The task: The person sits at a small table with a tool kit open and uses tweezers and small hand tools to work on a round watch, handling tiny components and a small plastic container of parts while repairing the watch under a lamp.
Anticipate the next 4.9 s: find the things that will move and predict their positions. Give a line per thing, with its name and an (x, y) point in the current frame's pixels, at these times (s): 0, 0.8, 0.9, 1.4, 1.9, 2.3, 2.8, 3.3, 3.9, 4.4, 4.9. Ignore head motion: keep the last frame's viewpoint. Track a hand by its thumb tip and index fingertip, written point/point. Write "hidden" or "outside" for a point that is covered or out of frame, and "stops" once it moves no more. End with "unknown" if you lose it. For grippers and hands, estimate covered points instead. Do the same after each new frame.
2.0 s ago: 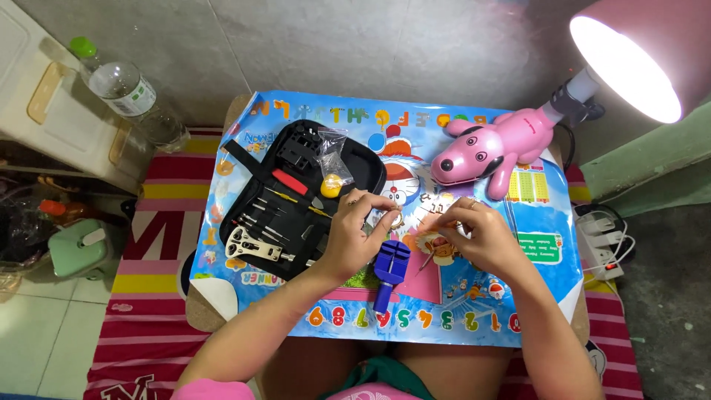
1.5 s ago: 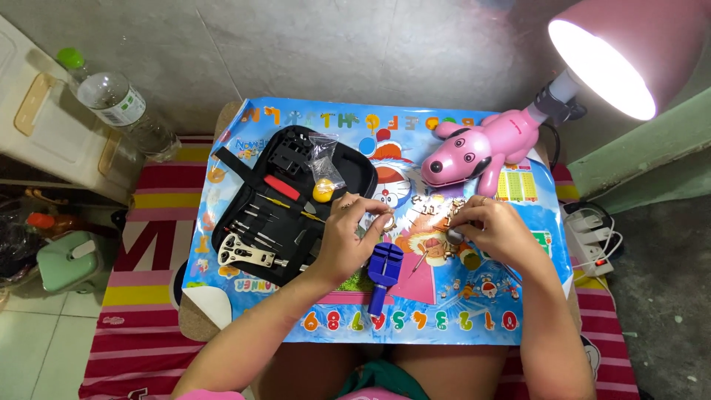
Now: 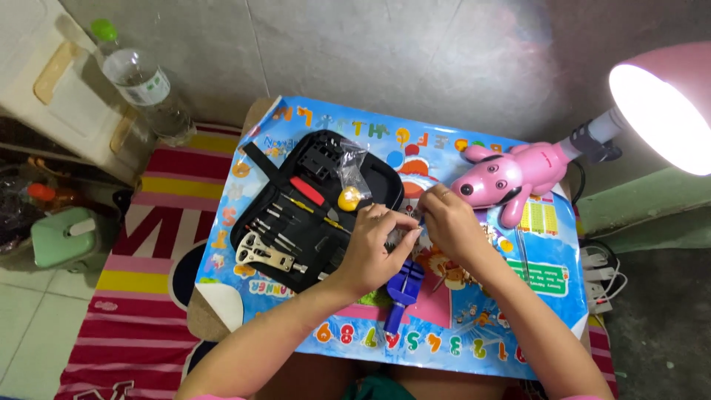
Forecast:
short metal watch band section: (419, 226) (413, 221) (417, 223) (421, 223) (421, 226) (420, 224) (427, 229) (433, 243) stops
left hand: (417, 230)/(416, 226) (412, 223)/(410, 219) (413, 224)/(411, 220) (423, 225)/(413, 217) (425, 231)/(411, 216) (424, 228)/(416, 216) (426, 233)/(427, 226) (435, 242)/(439, 237) (440, 245)/(439, 242) (438, 246)/(434, 242) (435, 249)/(433, 243)
right hand: (427, 208)/(422, 210) (474, 227)/(468, 222) (491, 234)/(485, 231) (485, 239)/(479, 241) (487, 242)/(484, 244) (487, 248)/(481, 246) (481, 250)/(472, 250) (473, 259)/(464, 243) (459, 239)/(458, 231) (449, 255)/(447, 247) (445, 256)/(435, 244)

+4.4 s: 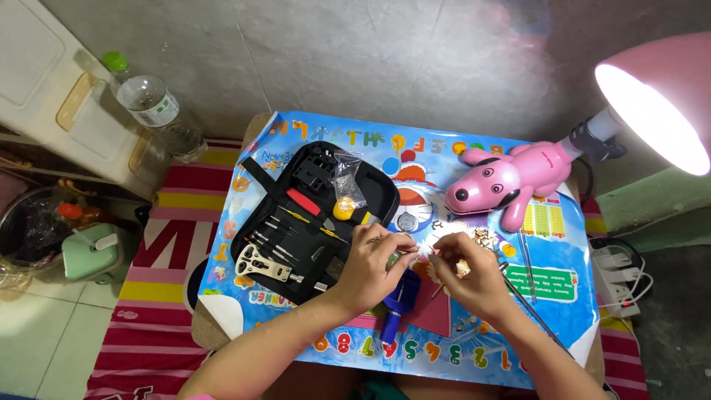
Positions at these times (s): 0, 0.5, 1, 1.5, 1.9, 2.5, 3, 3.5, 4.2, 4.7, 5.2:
right hand: (436, 258)/(432, 250) (429, 259)/(417, 248) (419, 260)/(413, 243) (428, 253)/(422, 245) (429, 254)/(421, 249) (425, 258)/(419, 254) (471, 247)/(465, 242) (459, 262)/(459, 261) (453, 262)/(455, 262) (453, 240)/(449, 237) (436, 257)/(433, 249)

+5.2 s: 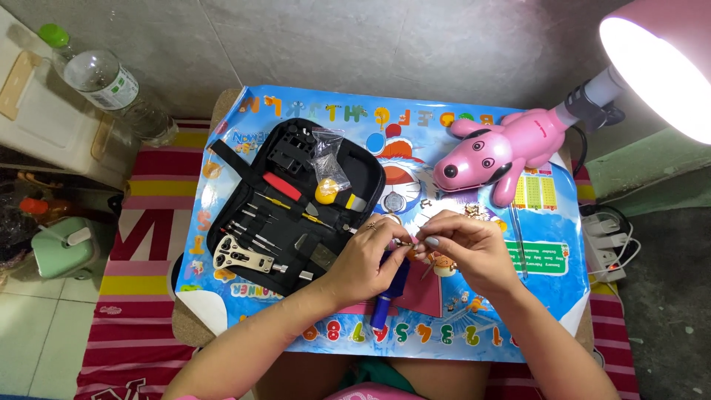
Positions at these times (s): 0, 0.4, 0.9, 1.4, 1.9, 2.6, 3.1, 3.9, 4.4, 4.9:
right hand: (428, 239)/(424, 231) (432, 235)/(429, 229) (422, 243)/(420, 239) (421, 247)/(419, 243) (425, 246)/(422, 244) (416, 243)/(405, 244) (407, 247)/(401, 235) (407, 245)/(405, 246) stops

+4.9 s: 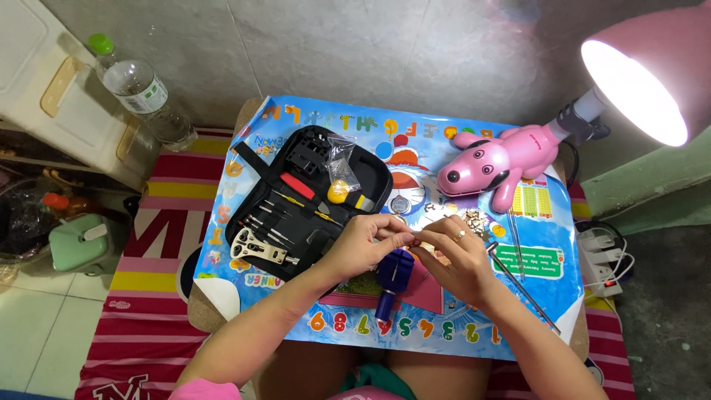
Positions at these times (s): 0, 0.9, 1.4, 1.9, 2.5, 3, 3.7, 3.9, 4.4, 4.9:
small metal watch hammer: (523, 290) (523, 290) (523, 290) (508, 293) (436, 311) (429, 306) (428, 306) (427, 307) (446, 314) (521, 303)
short metal watch band section: (413, 237) (419, 251) (412, 278) (403, 282) (401, 279) (396, 279) (393, 278) (393, 278) (397, 283) (408, 265)
left hand: (412, 236)/(414, 238) (415, 256)/(413, 252) (414, 282)/(409, 281) (398, 287)/(399, 282) (395, 285)/(399, 278) (388, 286)/(395, 280) (388, 286)/(395, 280) (388, 287)/(395, 281) (389, 287)/(394, 283) (406, 273)/(407, 264)
right hand: (414, 240)/(411, 235) (464, 259)/(455, 243) (529, 257)/(533, 249) (510, 298)/(514, 290) (443, 318)/(438, 300) (437, 316)/(434, 298) (438, 313)/(434, 298) (436, 315)/(433, 300) (449, 315)/(448, 300) (512, 307)/(518, 292)

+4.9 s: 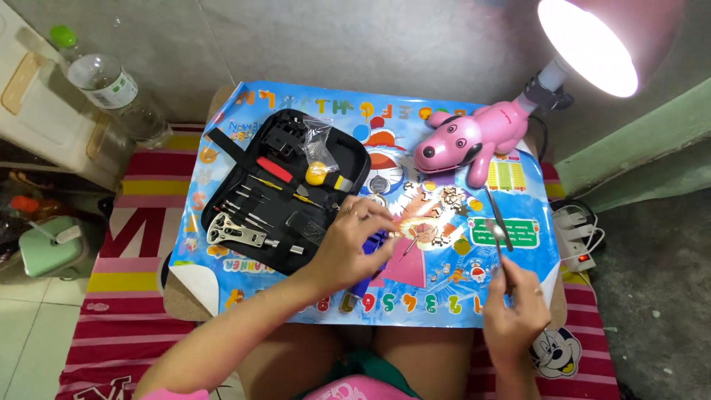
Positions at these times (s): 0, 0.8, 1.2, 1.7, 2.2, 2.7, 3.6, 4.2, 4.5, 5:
small metal watch hammer: (503, 267) (440, 267) (430, 268) (433, 270) (427, 269) (486, 247) (494, 251) stops
short metal watch band section: (394, 234) (396, 235) (393, 236) (394, 236) (392, 235) (393, 231) (384, 211) (391, 211) stops
left hand: (393, 243)/(394, 234) (392, 240)/(391, 235) (390, 241)/(388, 236) (389, 241)/(389, 236) (388, 239)/(389, 236) (388, 235)/(388, 232) (386, 215)/(382, 209) (390, 218)/(390, 208) (391, 218)/(389, 208) (390, 222)/(387, 214)
right hand: (496, 274)/(501, 258) (440, 278)/(441, 263) (434, 281)/(433, 265) (433, 282)/(432, 267) (429, 280)/(430, 267) (486, 256)/(490, 244) (442, 236)/(440, 236) (401, 213)/(396, 205) stops

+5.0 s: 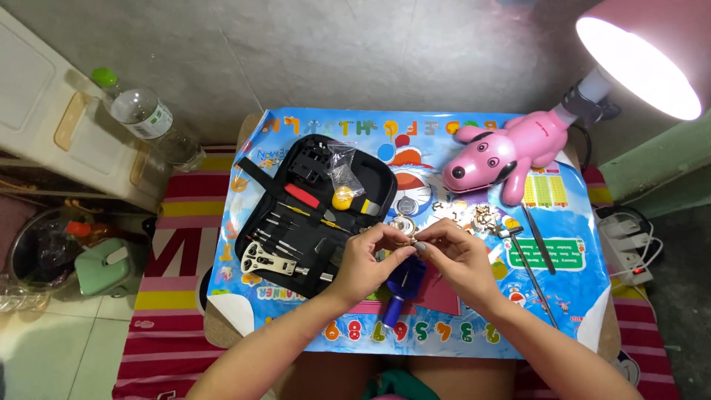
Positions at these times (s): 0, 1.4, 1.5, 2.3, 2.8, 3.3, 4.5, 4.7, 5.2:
short metal watch band section: (413, 241) (408, 251) (409, 254) (408, 255) (407, 255) (407, 254) (405, 255) (407, 261) (410, 268)
left hand: (412, 250)/(408, 241) (410, 250)/(407, 251) (410, 251)/(407, 252) (408, 255)/(404, 254) (407, 256)/(405, 254) (407, 256)/(404, 255) (410, 264)/(408, 258) (413, 270)/(409, 260) (408, 275)/(412, 268)
right hand: (420, 244)/(415, 235) (432, 233)/(429, 234) (429, 231)/(429, 235) (416, 251)/(409, 249) (414, 252)/(407, 252) (416, 252)/(408, 254) (404, 260)/(402, 249) (403, 265)/(404, 260) (404, 271)/(407, 268)

